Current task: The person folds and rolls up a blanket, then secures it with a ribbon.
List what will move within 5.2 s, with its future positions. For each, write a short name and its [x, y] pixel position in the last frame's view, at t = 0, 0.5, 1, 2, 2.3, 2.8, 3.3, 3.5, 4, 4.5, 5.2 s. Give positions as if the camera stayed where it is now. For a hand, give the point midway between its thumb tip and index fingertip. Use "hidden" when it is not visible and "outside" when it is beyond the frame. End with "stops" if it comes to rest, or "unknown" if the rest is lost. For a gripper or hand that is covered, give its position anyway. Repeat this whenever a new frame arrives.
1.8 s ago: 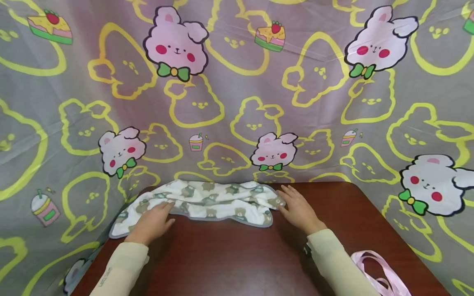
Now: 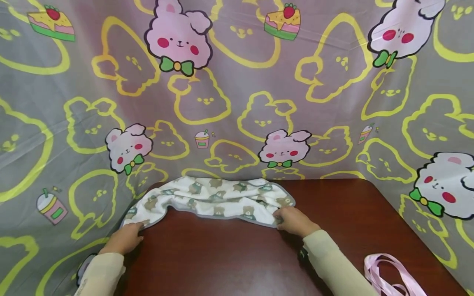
white bear-print blanket: [213, 198] [216, 204] [218, 211] [216, 214] [222, 211] [226, 219] [228, 229] [228, 234] [228, 212] [223, 165] [223, 163]
left hand: [141, 234] [132, 235] [128, 240] [121, 233] [117, 223] [109, 212] [109, 222] [113, 224] [126, 184] [92, 120] [96, 107]
right hand: [278, 227] [288, 234] [303, 240] [312, 226] [326, 216] [349, 212] [355, 217] [349, 219] [321, 173] [343, 106] [337, 94]

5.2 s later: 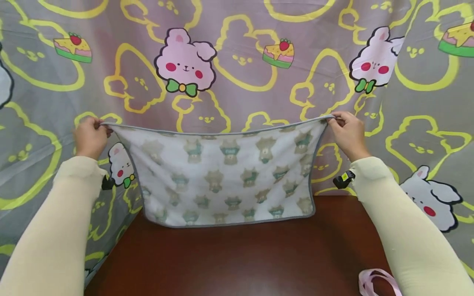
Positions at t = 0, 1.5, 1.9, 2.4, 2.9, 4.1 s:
white bear-print blanket: [225, 178] [227, 240] [227, 257] [227, 260] [228, 257] [228, 251]
left hand: [101, 123] [79, 204] [87, 226] [119, 226] [127, 221] [137, 226]
right hand: [330, 115] [374, 225] [363, 241] [329, 231] [322, 225] [308, 218]

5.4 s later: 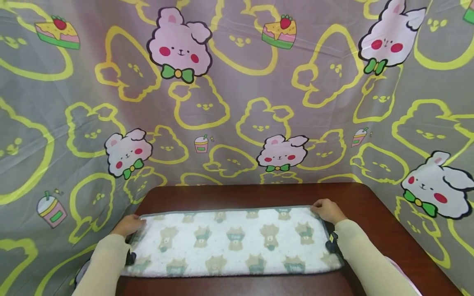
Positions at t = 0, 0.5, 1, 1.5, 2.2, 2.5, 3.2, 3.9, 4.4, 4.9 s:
left hand: [140, 223] [138, 230] [129, 251] [119, 268] [121, 259] [123, 256] [119, 260] [124, 248] [128, 241] [131, 234]
right hand: [313, 210] [311, 206] [314, 207] [313, 209] [317, 211] [317, 213] [311, 213] [317, 219] [320, 223] [325, 228]

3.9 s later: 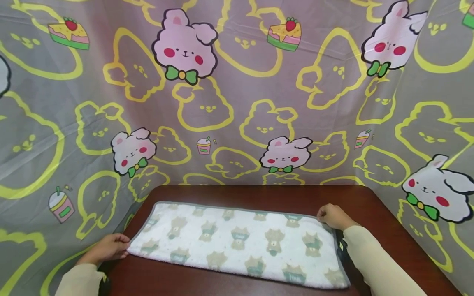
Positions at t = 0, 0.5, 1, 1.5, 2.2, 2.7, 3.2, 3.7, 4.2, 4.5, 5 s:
left hand: [127, 246] [131, 239] [134, 232] [135, 229] [136, 232] [140, 231] [141, 227] [143, 223] [150, 225] [181, 228] [222, 244]
right hand: [319, 221] [323, 225] [327, 230] [329, 235] [321, 234] [325, 240] [327, 248] [328, 256] stops

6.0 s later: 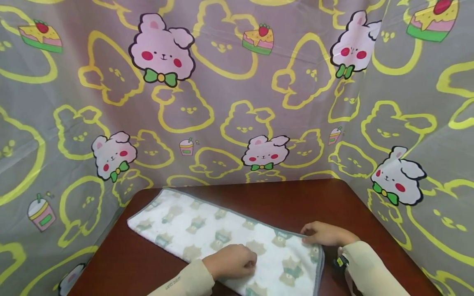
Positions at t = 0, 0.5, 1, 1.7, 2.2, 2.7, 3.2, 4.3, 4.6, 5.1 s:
white bear-print blanket: [224, 239] [222, 240] [219, 239] [221, 238] [221, 240] [222, 239] [222, 239] [233, 244] [240, 244] [250, 240]
left hand: [250, 269] [250, 277] [255, 279] [265, 278] [271, 275] [258, 283] [261, 271] [298, 288] [305, 284] [312, 264]
right hand: [302, 240] [297, 230] [289, 228] [290, 227] [274, 221] [274, 218] [279, 210] [308, 204] [316, 197] [327, 181]

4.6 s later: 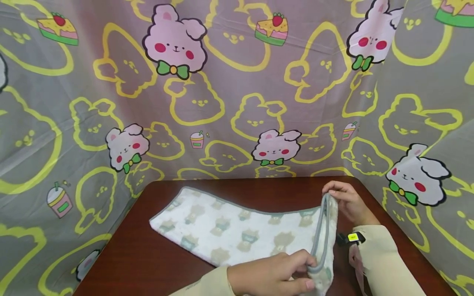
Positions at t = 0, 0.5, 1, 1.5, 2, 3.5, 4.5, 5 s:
white bear-print blanket: [248, 237] [258, 234] [270, 226] [270, 252] [260, 238] [233, 231] [226, 230] [225, 233]
left hand: [315, 280] [322, 259] [339, 245] [303, 220] [262, 207] [192, 217] [178, 218] [177, 225]
right hand: [328, 193] [339, 177] [351, 157] [321, 142] [286, 141] [228, 172] [214, 185] [212, 192]

